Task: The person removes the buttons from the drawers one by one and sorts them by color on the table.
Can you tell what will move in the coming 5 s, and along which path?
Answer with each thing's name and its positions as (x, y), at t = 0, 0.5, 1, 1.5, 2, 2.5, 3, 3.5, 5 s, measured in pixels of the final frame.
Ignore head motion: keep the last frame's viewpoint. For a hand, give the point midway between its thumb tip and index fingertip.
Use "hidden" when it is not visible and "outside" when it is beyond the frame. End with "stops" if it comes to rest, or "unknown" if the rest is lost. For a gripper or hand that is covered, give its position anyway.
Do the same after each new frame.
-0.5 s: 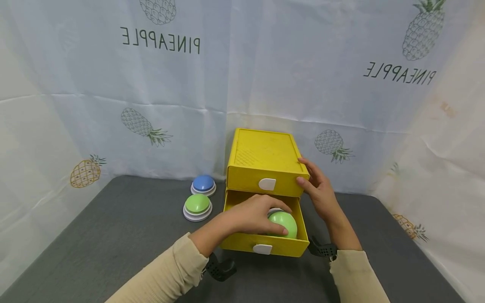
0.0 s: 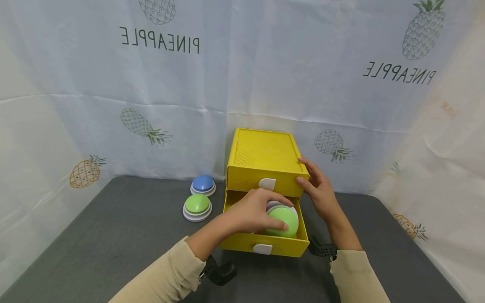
green button with white base: (282, 221) (269, 209) (235, 203) (203, 208) (191, 217) (181, 213) (166, 212) (164, 217) (168, 203)
left hand: (292, 221) (277, 204) (239, 198) (204, 202) (192, 211) (181, 206) (165, 204) (159, 209) (170, 202)

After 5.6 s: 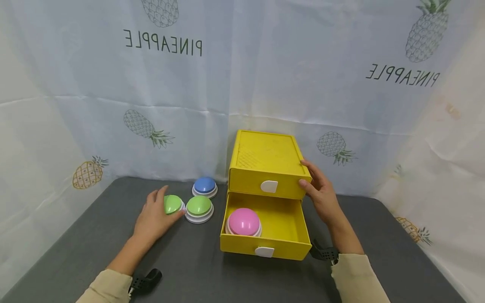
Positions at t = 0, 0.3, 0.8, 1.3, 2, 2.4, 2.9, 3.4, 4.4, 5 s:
pink button with white base: (243, 223) (243, 223) (243, 223) (244, 224) (248, 224) (247, 223) (246, 219) (223, 207) (191, 240) (190, 240)
left hand: (175, 201) (203, 191) (255, 208) (261, 216) (256, 227) (257, 228) (254, 220) (223, 203) (193, 232) (193, 234)

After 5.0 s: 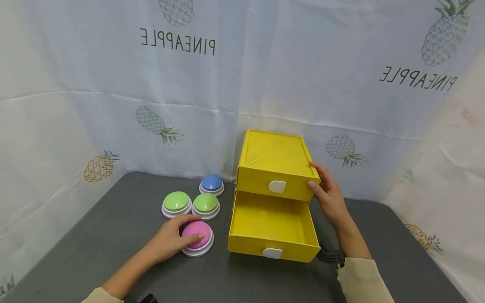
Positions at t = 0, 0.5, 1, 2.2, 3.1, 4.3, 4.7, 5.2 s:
yellow drawer with white tab: (274, 239) (274, 239) (274, 239) (274, 238) (273, 226) (271, 204) (269, 203) (270, 200)
left hand: (201, 230) (205, 233) (206, 231) (268, 260) (268, 236) (265, 206) (262, 203) (257, 219)
right hand: (310, 173) (311, 173) (311, 172) (311, 171) (311, 172) (295, 190) (289, 200) (287, 201)

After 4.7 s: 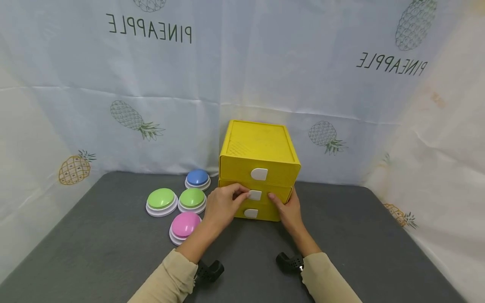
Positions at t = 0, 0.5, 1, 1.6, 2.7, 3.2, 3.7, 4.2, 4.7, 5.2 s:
yellow drawer with white tab: (252, 213) (253, 210) (253, 209) (252, 213) (252, 224) (251, 230) (252, 235) stops
left hand: (249, 195) (245, 211) (249, 213) (248, 216) (247, 231) (247, 238) (246, 245) (261, 218) (271, 220) (271, 226)
right hand: (275, 191) (273, 192) (274, 192) (276, 193) (295, 171) (290, 171) stops

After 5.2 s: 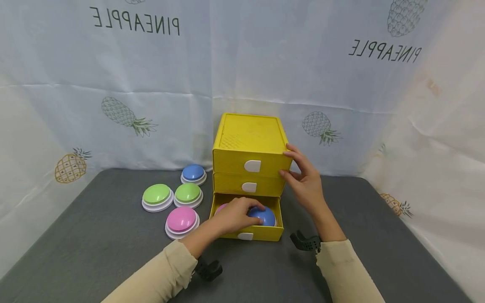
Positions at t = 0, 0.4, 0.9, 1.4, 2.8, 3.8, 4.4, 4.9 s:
blue button with white base: (261, 218) (262, 222) (262, 229) (262, 228) (211, 202) (169, 170) (166, 173) (167, 176)
left hand: (265, 219) (266, 226) (266, 227) (268, 228) (213, 196) (166, 161) (163, 165) (161, 169)

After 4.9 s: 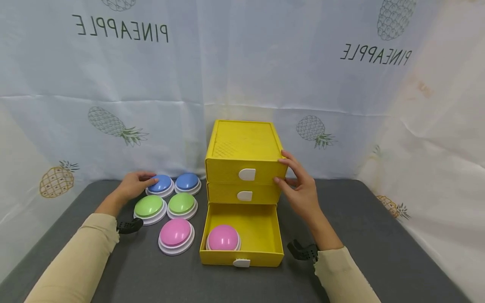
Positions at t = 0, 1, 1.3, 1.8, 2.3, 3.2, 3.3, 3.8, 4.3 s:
pink button with white base: (224, 239) (224, 239) (224, 239) (223, 238) (223, 239) (224, 236) (224, 236) (223, 232) (203, 212)
left hand: (153, 178) (182, 192) (211, 215) (233, 233) (230, 238) (233, 237) (233, 239) (233, 230) (207, 205)

